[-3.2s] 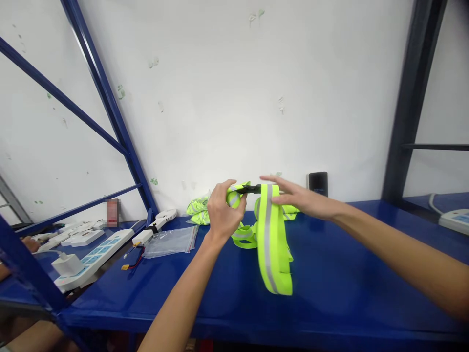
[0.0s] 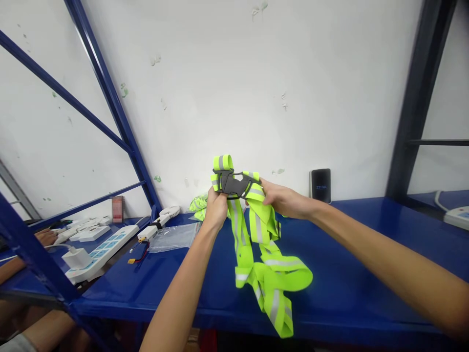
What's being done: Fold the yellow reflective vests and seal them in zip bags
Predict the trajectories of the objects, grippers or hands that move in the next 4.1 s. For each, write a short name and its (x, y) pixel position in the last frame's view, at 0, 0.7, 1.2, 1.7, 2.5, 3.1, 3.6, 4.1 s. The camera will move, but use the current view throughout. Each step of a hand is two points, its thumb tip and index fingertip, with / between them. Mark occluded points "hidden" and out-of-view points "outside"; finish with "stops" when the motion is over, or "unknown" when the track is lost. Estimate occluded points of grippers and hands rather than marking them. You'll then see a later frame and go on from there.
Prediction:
yellow reflective strap vest with black buckle: (259, 240) (276, 244) (252, 259) (248, 262) (254, 265) (253, 259) (261, 257) (266, 256)
left hand: (232, 184)/(234, 182) (230, 176)/(231, 175) (244, 189)/(241, 192) (249, 213)/(247, 208) unknown
right hand: (254, 198)/(238, 184) (252, 190)/(239, 168) (248, 191)/(248, 188) (257, 219)/(257, 212) (270, 215)/(269, 210) (266, 225)/(264, 202) (265, 215)/(267, 200) (263, 208)/(267, 203)

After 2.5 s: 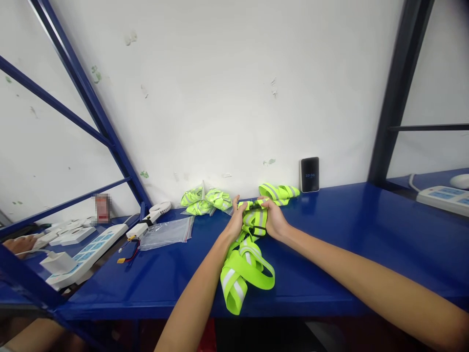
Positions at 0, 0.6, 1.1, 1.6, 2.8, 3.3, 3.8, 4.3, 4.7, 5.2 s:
yellow reflective strap vest with black buckle: (248, 254) (246, 248) (255, 246) (259, 245) (274, 238) (266, 244) (264, 230) (258, 227) (259, 222) (260, 210)
right hand: (262, 204)/(261, 199) (258, 215)/(256, 192) (257, 205)/(259, 190) (255, 198)/(259, 193) (264, 194)/(268, 186) (261, 209)/(253, 199) (258, 203)/(257, 194) (257, 209)/(256, 201) (253, 203)/(257, 194) (263, 180)/(273, 174)

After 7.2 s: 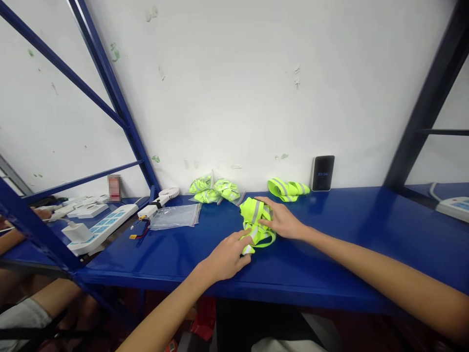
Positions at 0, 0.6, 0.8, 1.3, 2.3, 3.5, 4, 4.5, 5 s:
yellow reflective strap vest with black buckle: (256, 223) (249, 235) (246, 233) (244, 233) (242, 234) (268, 200) (275, 202) (277, 202) (276, 206)
clear plastic zip bag: (176, 216) (176, 216) (176, 216) (176, 216) (176, 216) (241, 185) (247, 199) (241, 203) (241, 204)
left hand: (250, 256)/(256, 247) (244, 247)/(248, 235) (247, 238)/(243, 231) (254, 210)/(245, 222) (240, 204)/(246, 218) (245, 193)/(252, 186) (264, 217)/(259, 191) (263, 221)/(259, 194) (263, 215)/(257, 192)
right hand: (260, 221)/(254, 199) (263, 251)/(242, 236) (254, 250)/(242, 227) (249, 240)/(248, 231) (251, 248)/(230, 236) (268, 194)/(267, 193) (275, 193)/(270, 191) (274, 195)/(274, 192) (274, 197)/(273, 193)

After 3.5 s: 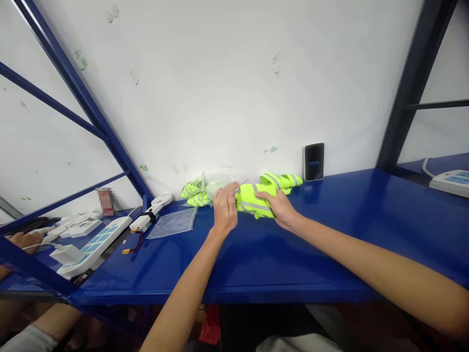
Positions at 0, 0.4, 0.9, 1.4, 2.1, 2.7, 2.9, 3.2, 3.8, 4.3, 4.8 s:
yellow reflective strap vest with black buckle: (256, 199) (265, 200) (266, 200) (266, 204) (267, 205) (263, 212) (266, 212) (266, 213) (261, 215) (253, 215) (238, 216)
clear plastic zip bag: (224, 189) (233, 201) (227, 207) (227, 207) (229, 209) (235, 212) (237, 212) (236, 212) (243, 212) (241, 213) (244, 217)
left hand: (231, 195)/(239, 186) (255, 217)/(247, 190) (255, 220)/(247, 193) (254, 215)/(245, 192) (254, 223)/(253, 199) (267, 230)/(258, 197) (274, 231)/(260, 198) (274, 231)/(261, 199) (273, 231)/(264, 198) (267, 233)/(257, 199) (280, 238)/(272, 206)
right hand: (255, 194)/(255, 192) (263, 191)/(259, 189) (262, 194)/(263, 189) (262, 195)/(263, 190) (264, 198)/(264, 190) (264, 191)/(263, 199) (263, 192)/(265, 199) (270, 195)/(269, 200) (266, 190)/(257, 201) (260, 213)/(253, 206) (259, 214)/(254, 212)

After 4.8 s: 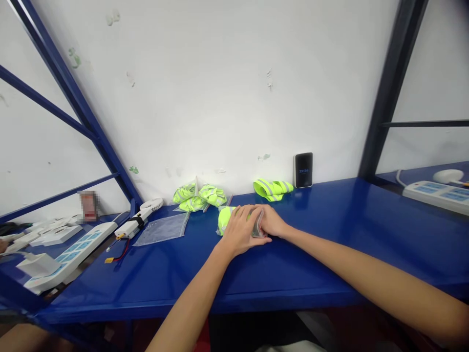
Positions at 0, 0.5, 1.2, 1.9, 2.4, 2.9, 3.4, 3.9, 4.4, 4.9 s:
yellow reflective strap vest with black buckle: (233, 222) (235, 222) (218, 229) (220, 234) stops
clear plastic zip bag: (239, 222) (242, 221) (226, 227) (228, 232) stops
left hand: (274, 243)/(266, 211) (252, 203)/(258, 201) (236, 209)/(237, 212) (239, 208)/(239, 215) (239, 210)/(240, 215) (241, 211)/(241, 216) (241, 215)/(242, 219) (241, 216)/(241, 219) (242, 215)/(242, 218) (238, 211)/(239, 215)
right hand: (253, 220)/(248, 218) (251, 204)/(250, 213) (253, 222)/(245, 214) (241, 225)/(244, 217) (240, 218)/(243, 224) stops

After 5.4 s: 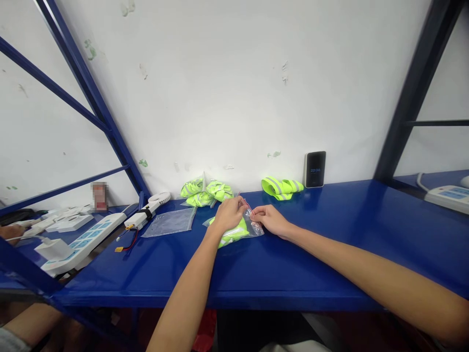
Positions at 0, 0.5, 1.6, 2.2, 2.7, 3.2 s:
left hand: (247, 206)/(246, 207) (240, 200)/(239, 202) (239, 198)/(238, 200) (240, 199)/(240, 200) (243, 200)/(243, 201) (244, 199)/(245, 201)
right hand: (250, 219)/(251, 221) (251, 219)/(254, 224) (260, 218)/(261, 220) (257, 222)/(259, 228) (251, 219)/(257, 224) (250, 210)/(255, 218)

